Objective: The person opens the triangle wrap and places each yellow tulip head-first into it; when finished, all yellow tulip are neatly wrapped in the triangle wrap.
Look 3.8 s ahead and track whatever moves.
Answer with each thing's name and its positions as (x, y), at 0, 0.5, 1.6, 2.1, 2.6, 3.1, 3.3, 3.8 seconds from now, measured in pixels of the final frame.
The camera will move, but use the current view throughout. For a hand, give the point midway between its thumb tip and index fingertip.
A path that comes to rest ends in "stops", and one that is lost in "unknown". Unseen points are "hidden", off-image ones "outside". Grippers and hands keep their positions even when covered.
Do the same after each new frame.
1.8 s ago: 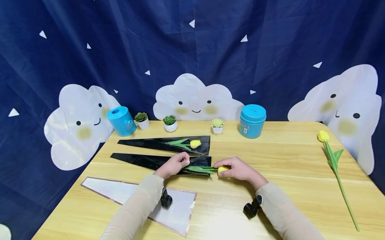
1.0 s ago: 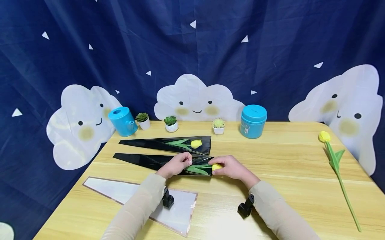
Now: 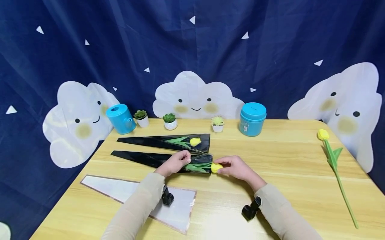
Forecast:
yellow tulip: (199, 167) (198, 166) (193, 166) (192, 167) (193, 166) (189, 166) (186, 167) (186, 167)
right hand: (215, 168) (213, 163) (204, 161) (205, 164) (207, 165) (204, 164) (210, 162) (273, 155)

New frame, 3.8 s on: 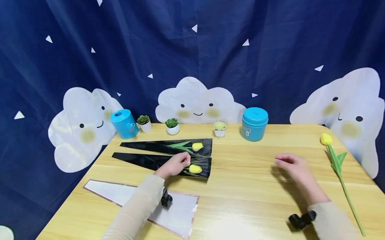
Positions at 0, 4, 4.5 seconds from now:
yellow tulip: (340, 175) (312, 168) (281, 171)
white triangle wrap: (147, 202) (152, 186) (154, 186)
left hand: (188, 164) (177, 189) (180, 188)
right hand: (275, 160) (302, 174) (271, 176)

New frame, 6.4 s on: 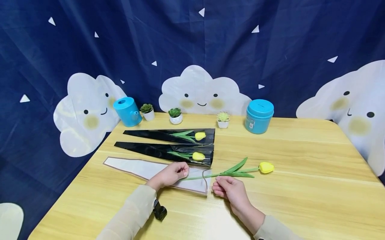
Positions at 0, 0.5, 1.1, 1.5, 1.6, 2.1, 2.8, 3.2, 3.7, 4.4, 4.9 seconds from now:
yellow tulip: (224, 174) (223, 174) (223, 174) (223, 174) (223, 174) (222, 175) (221, 179) (219, 180) (213, 180) (203, 177) (197, 178)
right hand: (215, 180) (224, 175) (239, 175) (243, 176) (242, 175) (238, 175) (241, 182) (239, 184) (230, 182) (218, 180) (211, 182)

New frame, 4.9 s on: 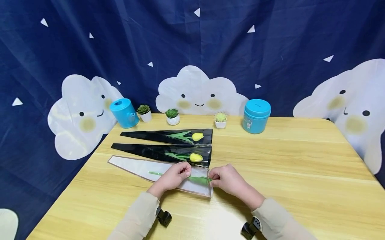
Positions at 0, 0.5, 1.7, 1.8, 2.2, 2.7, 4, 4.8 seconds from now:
yellow tulip: (195, 179) (193, 180) (192, 183) (192, 182) (189, 182) (186, 181) (179, 179) (179, 180)
right hand: (209, 183) (207, 183) (230, 192) (231, 192) (228, 191) (222, 188) (212, 186) (217, 189)

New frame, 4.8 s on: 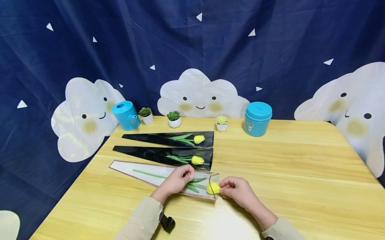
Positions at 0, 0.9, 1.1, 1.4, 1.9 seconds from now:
yellow tulip: (180, 182) (170, 178) (169, 178) (168, 177) (164, 176)
right hand: (219, 191) (209, 189) stops

